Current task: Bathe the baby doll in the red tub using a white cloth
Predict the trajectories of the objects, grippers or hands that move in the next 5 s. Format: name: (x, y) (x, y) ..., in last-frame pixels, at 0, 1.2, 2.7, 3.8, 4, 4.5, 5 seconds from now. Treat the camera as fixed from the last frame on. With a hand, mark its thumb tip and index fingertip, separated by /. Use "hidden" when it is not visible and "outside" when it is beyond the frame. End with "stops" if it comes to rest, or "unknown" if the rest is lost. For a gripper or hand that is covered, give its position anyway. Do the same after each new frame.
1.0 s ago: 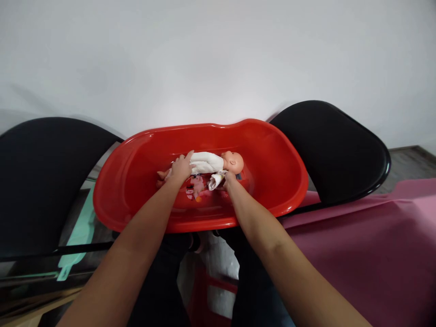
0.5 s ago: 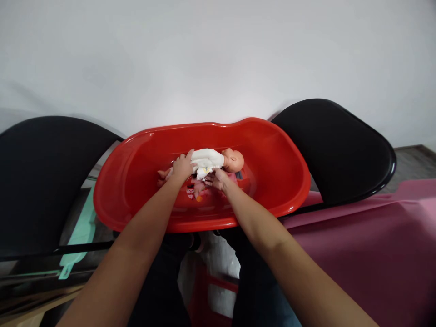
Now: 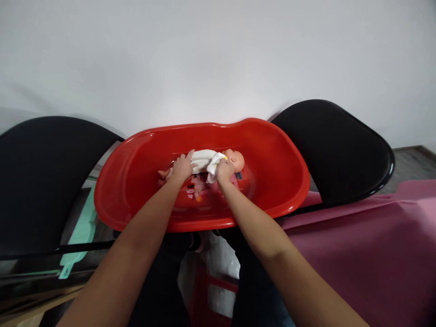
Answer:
white washcloth with yellow print: (215, 165) (200, 167) (203, 170) (200, 172) (196, 170) (182, 172) (180, 168)
left hand: (195, 162)/(193, 150) (200, 175)/(200, 152) (202, 171)/(206, 167) (195, 171)/(201, 166) (194, 170)/(200, 167) (176, 173)/(179, 163) (174, 165)/(178, 161)
right hand: (219, 159)/(213, 161) (200, 168)/(198, 171) (213, 161)/(204, 151) (211, 164)/(208, 149) stops

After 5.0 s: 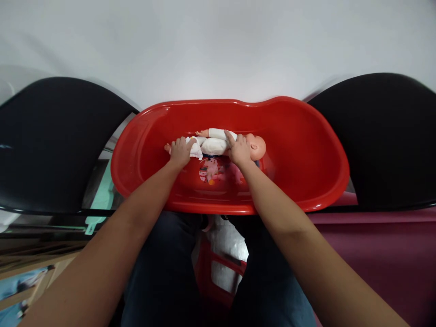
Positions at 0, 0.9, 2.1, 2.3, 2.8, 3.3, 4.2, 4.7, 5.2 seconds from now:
white washcloth with yellow print: (194, 149) (202, 157) (211, 161) (213, 161) (193, 148) (181, 152) (201, 154) (187, 149) (185, 156)
left hand: (189, 145)/(193, 141) (201, 154)/(204, 155) unknown

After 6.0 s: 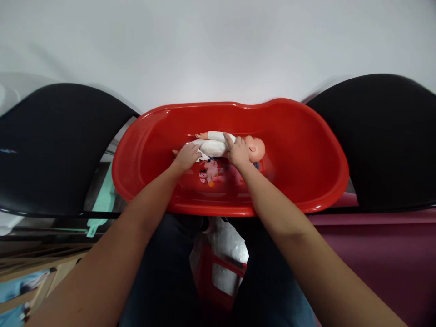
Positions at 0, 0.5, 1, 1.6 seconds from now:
white washcloth with yellow print: (198, 154) (193, 153) (203, 138) (213, 141)
left hand: (200, 157)/(200, 157) (191, 151)/(192, 151) (203, 144)/(207, 131) (216, 151)/(221, 138)
right hand: (228, 149)/(225, 132) (228, 150)/(226, 134) (231, 149)/(226, 136) (232, 144)/(237, 129)

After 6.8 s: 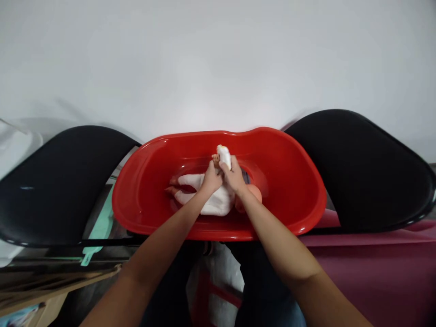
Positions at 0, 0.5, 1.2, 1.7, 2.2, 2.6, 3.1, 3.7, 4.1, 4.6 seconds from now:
white washcloth with yellow print: (224, 156) (224, 159) (247, 156) (225, 164) (230, 162) (227, 161) (229, 162) (225, 161) (228, 162) (229, 161)
right hand: (224, 160)/(225, 159) (221, 160)/(224, 151) (249, 150)/(245, 152) (221, 164)/(223, 159) (227, 157)/(232, 164) (225, 160)/(226, 158) (226, 159)/(231, 163) (222, 164)/(224, 159) (225, 160)/(229, 162) (226, 158)/(231, 164)

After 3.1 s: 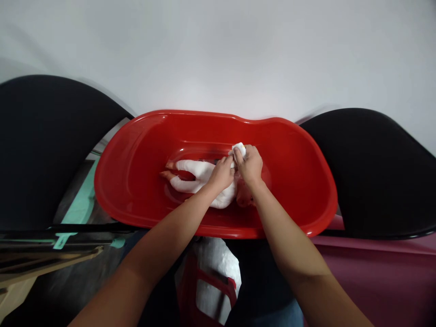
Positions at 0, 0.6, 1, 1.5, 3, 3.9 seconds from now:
right hand: (236, 147)/(239, 153) (231, 152)/(233, 147) (234, 149)/(237, 151) stops

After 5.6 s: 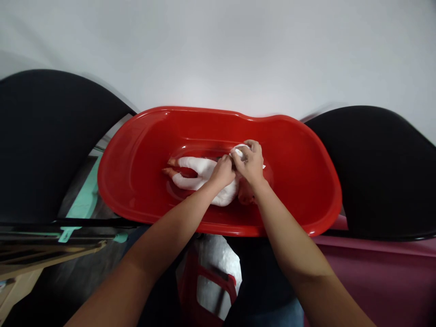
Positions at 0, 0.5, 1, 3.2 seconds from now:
white washcloth with yellow print: (239, 151) (249, 152) (238, 149) (239, 152)
right hand: (233, 150)/(235, 150) (255, 137)/(249, 144) (230, 152)/(230, 144) (237, 147)/(238, 150)

